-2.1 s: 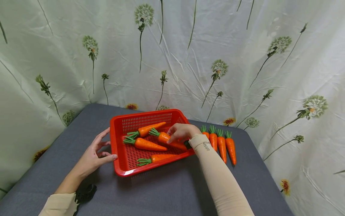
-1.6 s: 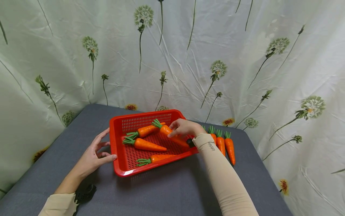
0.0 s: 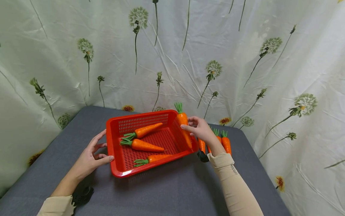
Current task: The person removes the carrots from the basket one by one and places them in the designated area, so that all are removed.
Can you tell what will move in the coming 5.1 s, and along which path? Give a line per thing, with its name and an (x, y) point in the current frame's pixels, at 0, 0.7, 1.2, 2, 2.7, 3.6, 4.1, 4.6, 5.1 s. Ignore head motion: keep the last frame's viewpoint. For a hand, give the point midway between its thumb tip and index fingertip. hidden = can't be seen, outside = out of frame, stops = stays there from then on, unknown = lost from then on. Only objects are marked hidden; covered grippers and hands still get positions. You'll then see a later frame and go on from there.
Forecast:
orange toy carrot: (185, 127) (191, 134) (198, 145) (203, 160) (207, 172) (209, 179) stops
right hand: (182, 124) (189, 132) (196, 141) (202, 156) (205, 168) (207, 177) stops

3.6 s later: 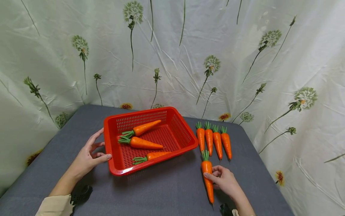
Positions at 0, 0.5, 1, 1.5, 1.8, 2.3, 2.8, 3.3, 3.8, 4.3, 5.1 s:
right hand: (206, 174) (206, 176) (206, 176) (207, 176) (208, 176) (209, 174) (214, 166) (212, 154) (202, 140) (185, 131) (157, 127)

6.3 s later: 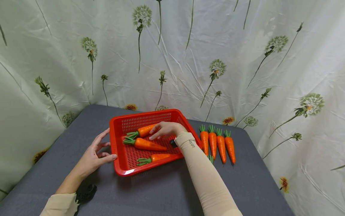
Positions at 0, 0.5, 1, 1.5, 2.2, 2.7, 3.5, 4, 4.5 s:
orange toy carrot: (147, 145) (147, 145) (146, 145) (146, 145) (145, 145) (146, 144) (150, 139) (154, 136) (160, 130)
right hand: (148, 138) (145, 142) (144, 144) (143, 145) (142, 146) (142, 144) (146, 140) (150, 136) (156, 130)

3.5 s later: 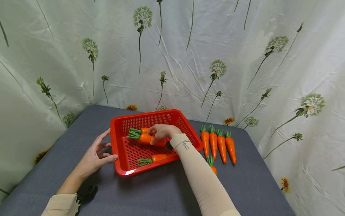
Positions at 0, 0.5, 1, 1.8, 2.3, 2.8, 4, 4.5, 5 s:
orange toy carrot: (150, 140) (154, 136) (161, 130) (171, 126) (179, 126) (186, 127) (202, 138) (209, 145) (214, 149)
right hand: (146, 141) (150, 137) (157, 131) (167, 123) (176, 122) (184, 125) (201, 136) (208, 142) (214, 147)

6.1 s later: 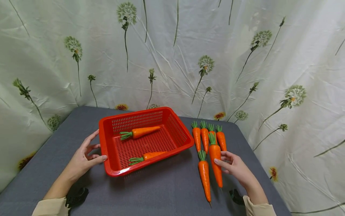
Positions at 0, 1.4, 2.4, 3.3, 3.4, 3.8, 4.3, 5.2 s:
orange toy carrot: (216, 161) (216, 174) stops
right hand: (215, 157) (215, 171) (214, 176) (213, 174) stops

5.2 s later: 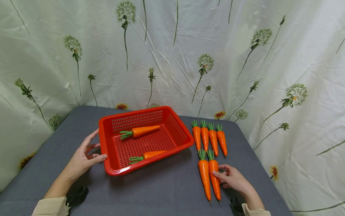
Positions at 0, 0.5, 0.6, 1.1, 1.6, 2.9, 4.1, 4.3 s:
right hand: (215, 172) (218, 161) (217, 157) (203, 136) (180, 122) (148, 122) (140, 129) (140, 131)

